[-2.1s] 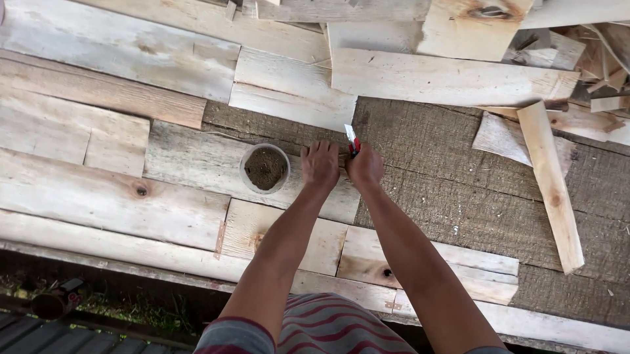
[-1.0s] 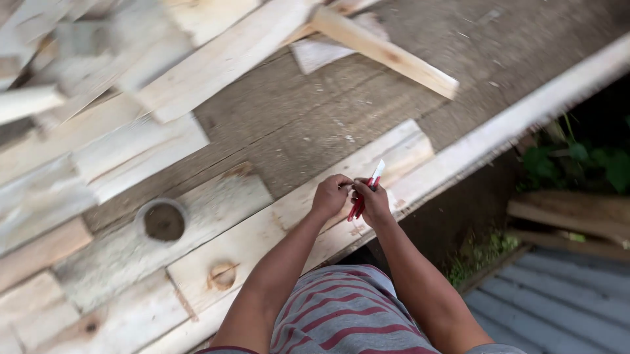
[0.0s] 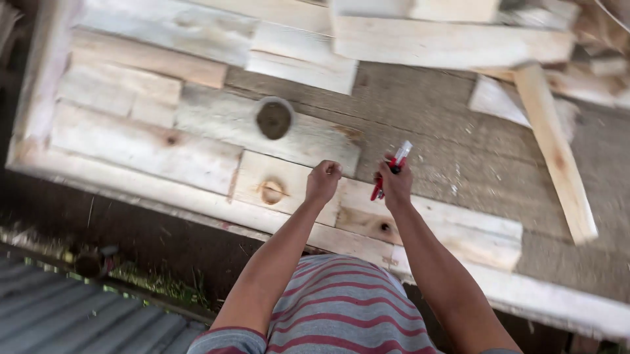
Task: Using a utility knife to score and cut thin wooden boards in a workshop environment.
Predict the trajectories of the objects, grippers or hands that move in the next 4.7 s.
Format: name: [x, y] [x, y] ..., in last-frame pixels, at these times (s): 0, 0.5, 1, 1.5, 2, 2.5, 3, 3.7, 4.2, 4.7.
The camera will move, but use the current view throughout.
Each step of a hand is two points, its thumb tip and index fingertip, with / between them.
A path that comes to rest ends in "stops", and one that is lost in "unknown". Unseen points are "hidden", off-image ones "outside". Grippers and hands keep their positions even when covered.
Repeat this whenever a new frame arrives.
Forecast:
red utility knife: [393, 167] [298, 125] [310, 143] [354, 166] [388, 125] outside outside [453, 173] [455, 185] [458, 184]
plastic cup of brown filler: [274, 119] [270, 119] [284, 138] [307, 154] stops
long speckled veneer strip with dark streak: hidden hidden hidden hidden outside outside outside [437, 140] [432, 151] [432, 149]
left hand: [340, 169]/[340, 168] [264, 132]/[253, 137] [277, 157]/[266, 150] [296, 157]/[282, 154] [319, 101]/[311, 95] outside outside [363, 140]/[362, 137] [361, 150]/[352, 148] [374, 148]/[374, 154]
right hand: [379, 161]/[384, 157] [281, 124]/[292, 124] [296, 144]/[306, 138] [339, 163]/[345, 156] [374, 119]/[379, 114] outside outside [458, 158]/[456, 163] [447, 171]/[452, 174] [446, 172]/[449, 174]

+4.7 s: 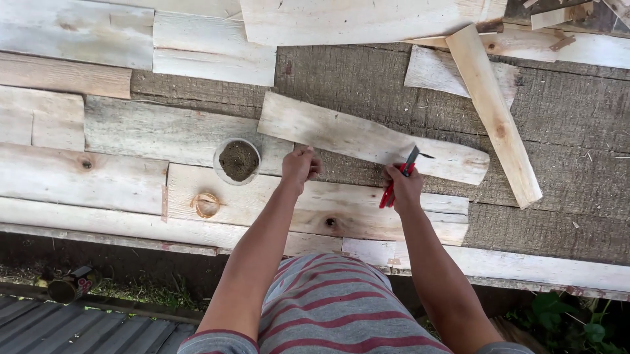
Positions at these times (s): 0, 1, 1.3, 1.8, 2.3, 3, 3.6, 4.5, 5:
red utility knife: [401, 176] [416, 52] [427, 24] outside outside outside [436, 43] [469, 55] [466, 72]
long wide pale veneer strip: [372, 19] [371, 11] outside outside outside outside stops
narrow yellowish veneer strip with knot: [494, 116] [494, 116] [494, 116] [494, 116] [494, 116] [494, 116] [494, 116] [498, 116] [510, 121]
long tan veneer strip: hidden hidden hidden outside outside [407, 3] [411, 33] [413, 21] [413, 21]
left hand: [311, 148]/[314, 152] [298, 29]/[301, 39] [300, 5]/[295, 11] outside outside outside [316, 34]/[314, 20] [373, 66]/[374, 43] [399, 72]/[399, 49]
right hand: [387, 165]/[392, 165] [414, 33]/[417, 43] [422, 2]/[429, 14] outside outside outside [423, 32]/[429, 33] [446, 73]/[482, 38] [458, 102]/[468, 54]

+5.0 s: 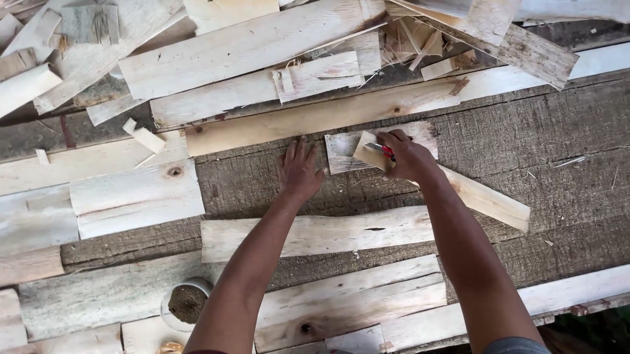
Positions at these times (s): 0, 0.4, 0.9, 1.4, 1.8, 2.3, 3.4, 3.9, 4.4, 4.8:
red utility knife: [384, 150] [385, 149] [464, 122] [452, 102] [447, 98] [413, 120] [321, 161] outside [288, 59] [307, 102]
long speckled veneer strip with dark streak: [325, 234] [325, 234] [325, 234] [325, 234] [325, 234] [325, 234] [315, 185] outside outside outside
long wide pale veneer strip: [252, 47] [252, 47] [252, 47] [252, 47] [252, 47] [252, 47] [252, 47] [252, 47] [253, 39] [270, 101]
short whitish veneer piece with knothole: [374, 148] [376, 156] [382, 167] stops
left hand: [322, 168]/[315, 146] [334, 160]/[325, 142] [382, 141]/[386, 117] [386, 125]/[385, 98] [376, 131]/[375, 103] [279, 157]/[275, 136] [275, 209]/[257, 172] [186, 20]/outside [223, 76]/[219, 54] [225, 117]/[231, 116]
right hand: [388, 179]/[379, 134] [387, 182]/[378, 137] [453, 124]/[460, 122] [445, 108]/[462, 90] [433, 106]/[451, 94] [401, 128]/[414, 107] [317, 175]/[329, 169] outside [269, 55]/[276, 47] [289, 105]/[296, 96]

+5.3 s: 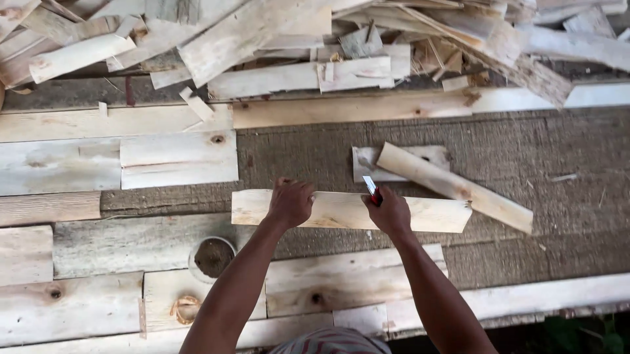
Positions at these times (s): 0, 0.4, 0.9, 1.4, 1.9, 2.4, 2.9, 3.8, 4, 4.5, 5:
red utility knife: [374, 194] [391, 209] [385, 220] [387, 222] [395, 221] [398, 214] [395, 225] [404, 223] [407, 216] [429, 209] [427, 191]
long wide pale veneer strip: [349, 211] [367, 219] [365, 218] [364, 219] [373, 220] [376, 217] [375, 228] [381, 222] [384, 223] [388, 215] [399, 212]
left hand: [313, 196]/[311, 196] [315, 209]/[310, 187] [301, 237]/[283, 215] [281, 234]/[281, 215] [267, 230]/[264, 217] [271, 234]/[271, 224] [271, 246]/[273, 236] [290, 250]/[284, 236] [292, 229]/[282, 210] [289, 214]/[286, 212] [296, 219]/[299, 219]
right hand: [365, 200]/[377, 203] [386, 214]/[395, 202] [378, 230]/[384, 208] [380, 243]/[385, 208] [394, 242]/[391, 205] [400, 237]/[392, 201] [399, 248]/[387, 212] [406, 240]/[399, 207] [410, 227]/[405, 204] [422, 216]/[434, 209] [419, 201]/[430, 188]

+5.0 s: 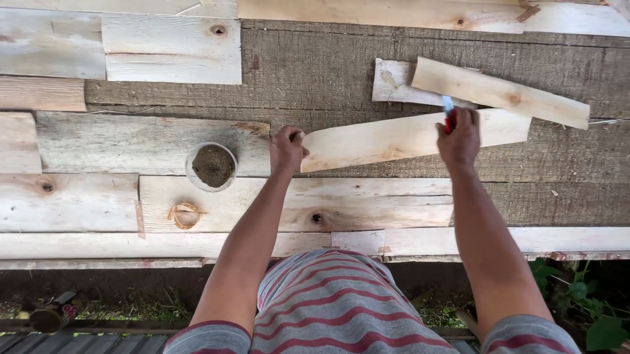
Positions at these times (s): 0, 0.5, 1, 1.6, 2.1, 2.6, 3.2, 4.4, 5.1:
red utility knife: [450, 117] [340, 169] [329, 155] [327, 136] [326, 134] [333, 155] [434, 115] [401, 95] outside
long wide pale veneer strip: [413, 138] [426, 133] [425, 134] [429, 130] [431, 130] [433, 132] [427, 133] stops
short whitish veneer piece with knothole: [423, 85] [423, 85] [423, 85] [423, 85] [423, 85] [423, 85] [427, 79] [361, 62] [358, 57]
left hand: [301, 134]/[304, 135] [311, 163]/[314, 125] [308, 157]/[312, 126] [310, 159]/[315, 126] [313, 159]/[318, 125] [313, 162]/[317, 125] [382, 81]/[365, 54] [312, 76]/[314, 76] outside
right hand: [438, 127]/[454, 112] [332, 155]/[336, 154] [323, 147]/[333, 148] [318, 147]/[330, 146] [319, 149]/[328, 149] [326, 169]/[332, 169] [428, 101]/[432, 108] [393, 75]/[397, 83] outside

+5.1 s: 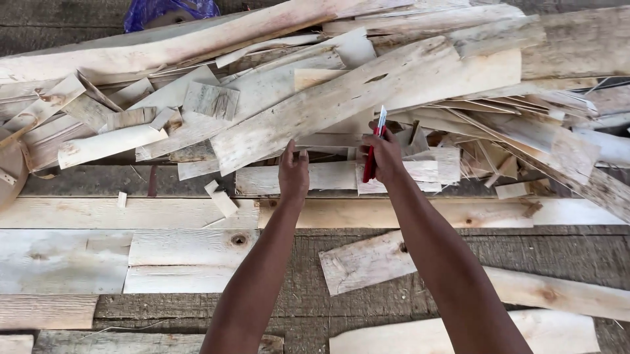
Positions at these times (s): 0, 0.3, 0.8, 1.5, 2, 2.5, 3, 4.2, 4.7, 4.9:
red utility knife: [374, 146] [386, 155] [414, 303] outside outside outside outside outside outside outside
square veneer piece with large knot: [330, 103] [342, 119] [362, 255] outside outside outside outside stops
left hand: [302, 150]/[291, 141] [297, 149]/[287, 136] [320, 251]/[310, 231] [296, 353]/outside [277, 351]/[265, 349] [288, 351]/[276, 344] [301, 353]/[280, 338] outside/[341, 334] stops
right hand: [361, 138]/[369, 124] [373, 149]/[378, 137] [407, 283]/[412, 280] outside outside outside outside outside outside outside

